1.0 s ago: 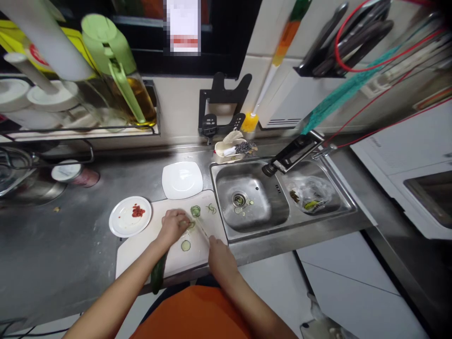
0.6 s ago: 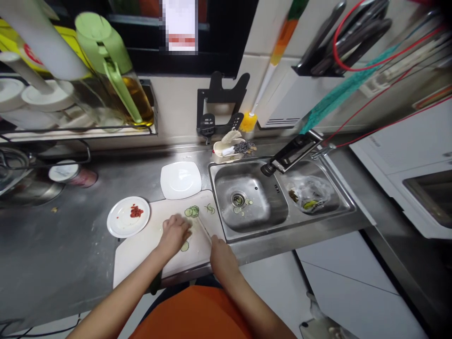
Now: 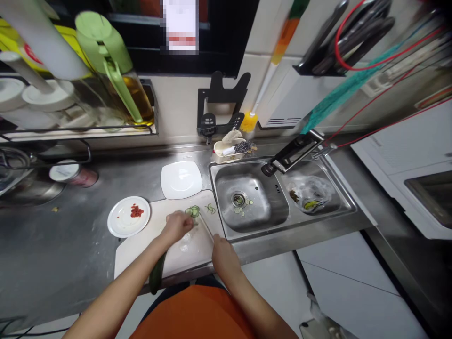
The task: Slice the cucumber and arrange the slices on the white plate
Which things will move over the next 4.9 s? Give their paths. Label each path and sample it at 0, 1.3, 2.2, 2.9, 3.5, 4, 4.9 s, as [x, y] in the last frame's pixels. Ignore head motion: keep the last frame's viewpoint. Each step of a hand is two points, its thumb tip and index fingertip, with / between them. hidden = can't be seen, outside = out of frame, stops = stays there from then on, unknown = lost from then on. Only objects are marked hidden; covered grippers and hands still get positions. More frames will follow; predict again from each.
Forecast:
kitchen knife: [208, 229] [184, 239] [182, 235] [178, 229] [184, 235] [184, 238] [178, 229]
long dark green cucumber: [157, 273] [160, 259] stops
left hand: [190, 224]/[190, 226] [173, 237]/[174, 232] stops
right hand: [221, 247]/[214, 242] [199, 259]/[193, 255] [196, 252]/[189, 251] [189, 243]/[184, 244] [200, 255]/[192, 253] [200, 258]/[192, 256] [191, 245]/[185, 245]

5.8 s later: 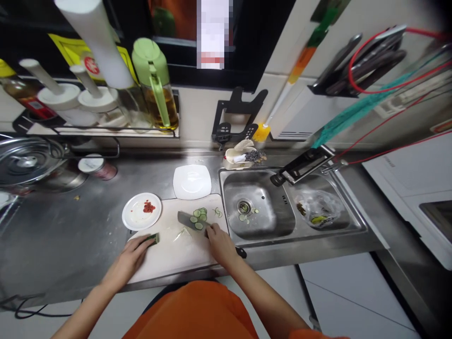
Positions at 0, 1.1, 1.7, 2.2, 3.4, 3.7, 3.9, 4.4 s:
kitchen knife: [199, 226] [214, 226] [217, 242] [210, 242] [193, 234] [192, 234] [192, 234] [197, 238]
long dark green cucumber: [136, 250] [121, 259] stops
round cucumber slice: hidden hidden [199, 217] [188, 216] [180, 223] stops
left hand: [145, 250]/[154, 240] [204, 215]/[200, 213] [199, 217]/[201, 211] [188, 215]/[186, 217] [180, 225]/[179, 222] stops
right hand: [213, 236]/[208, 233] [220, 229]/[216, 228] [232, 248]/[225, 247] [226, 253]/[221, 250] [209, 248]/[201, 240] [208, 248]/[200, 241] [208, 248]/[200, 240] [215, 251]/[207, 245]

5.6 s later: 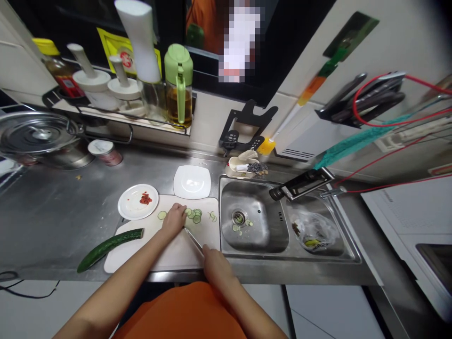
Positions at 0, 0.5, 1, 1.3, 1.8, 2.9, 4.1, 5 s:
round cucumber slice: [189, 212] [186, 214] [178, 223] [179, 223] [181, 219] [180, 221] [163, 214] [162, 215]
left hand: [185, 212]/[187, 208] [181, 214]/[183, 214] [173, 221]/[178, 219] [177, 219]/[185, 217] [181, 222]/[180, 217] [178, 225]/[178, 219] [159, 213]/[159, 214] [187, 215]/[190, 214]
right hand: [211, 259]/[204, 254] [212, 259]/[205, 253] [214, 259]/[207, 254] [215, 259]/[207, 253] [217, 257]/[209, 251] [204, 251]/[197, 246] unknown

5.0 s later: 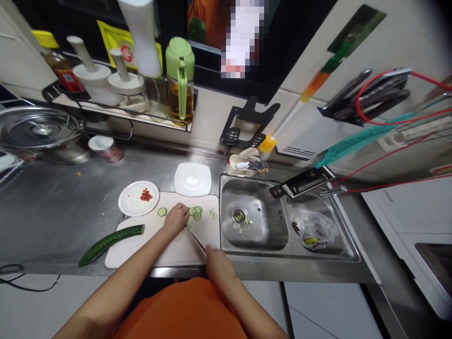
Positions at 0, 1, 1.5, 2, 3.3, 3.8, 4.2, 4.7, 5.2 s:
kitchen knife: [198, 242] [196, 236] [189, 232] [188, 231] [195, 238] stops
round cucumber slice: [191, 212] [179, 218] [179, 218] [179, 218] [163, 212] stops
round cucumber slice: hidden hidden hidden hidden hidden [196, 212] [196, 214] [178, 217] [177, 220]
left hand: [187, 212]/[190, 211] [175, 221]/[176, 217] [176, 221]/[176, 216] [176, 221]/[176, 216] [158, 211]/[158, 213] [190, 214]/[192, 211] [192, 215]/[195, 215] [178, 214]/[182, 214] [175, 220]/[176, 215]
right hand: [215, 260]/[207, 254] [212, 256]/[205, 251] [203, 248]/[197, 244] [201, 247]/[195, 243] [211, 258]/[204, 253] stops

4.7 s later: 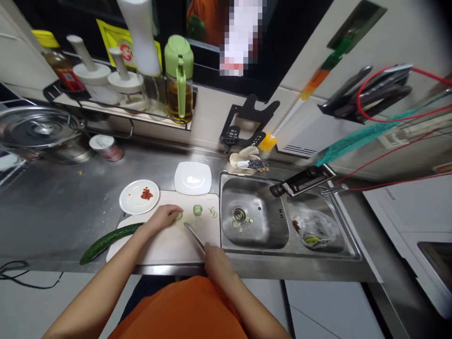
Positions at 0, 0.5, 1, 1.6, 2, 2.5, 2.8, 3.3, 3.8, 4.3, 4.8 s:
kitchen knife: [196, 237] [196, 237] [191, 232] [187, 232] [187, 231] [195, 238] stops
round cucumber slice: [179, 216] [178, 218] [178, 218] [177, 217] [177, 217] [178, 218] [164, 209] stops
round cucumber slice: hidden hidden hidden hidden hidden hidden hidden [197, 209] [197, 209] [196, 211] [184, 216]
left hand: [178, 213]/[182, 212] [176, 218]/[176, 214] [175, 220]/[175, 216] [176, 220]/[176, 216] [175, 220]/[176, 216] [173, 218]/[173, 220] [160, 211]/[160, 212] [166, 209]/[167, 209] [194, 213]/[197, 208] [193, 213]/[196, 212] [179, 215]/[182, 213]
right hand: [213, 257]/[205, 252] [212, 258]/[206, 252] [207, 251]/[200, 246] [202, 246]/[195, 242] [199, 246]/[194, 242] [211, 257]/[204, 252] stops

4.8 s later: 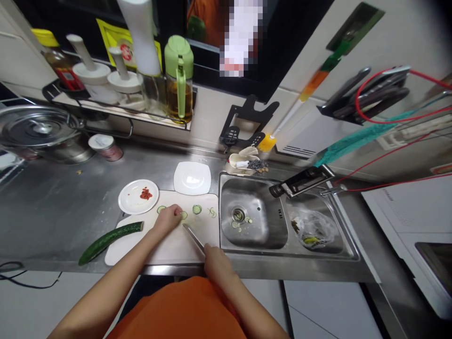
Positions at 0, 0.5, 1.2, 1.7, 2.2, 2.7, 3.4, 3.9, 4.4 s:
kitchen knife: [196, 238] [195, 233] [190, 230] [189, 229] [191, 232] [196, 238] stops
round cucumber slice: [184, 216] [179, 217] [180, 217] [180, 217] [180, 217] [178, 217] [163, 210] stops
left hand: [178, 215]/[182, 213] [174, 221]/[176, 216] [176, 220]/[176, 215] [176, 220]/[177, 215] [176, 219]/[178, 215] [174, 217]/[174, 218] [160, 209]/[161, 209] [194, 210]/[196, 207] [192, 210]/[193, 211]
right hand: [213, 258]/[206, 253] [210, 253]/[202, 244] [204, 246]/[197, 239] [203, 246]/[196, 239] [206, 251]/[199, 246] [212, 259]/[205, 253] stops

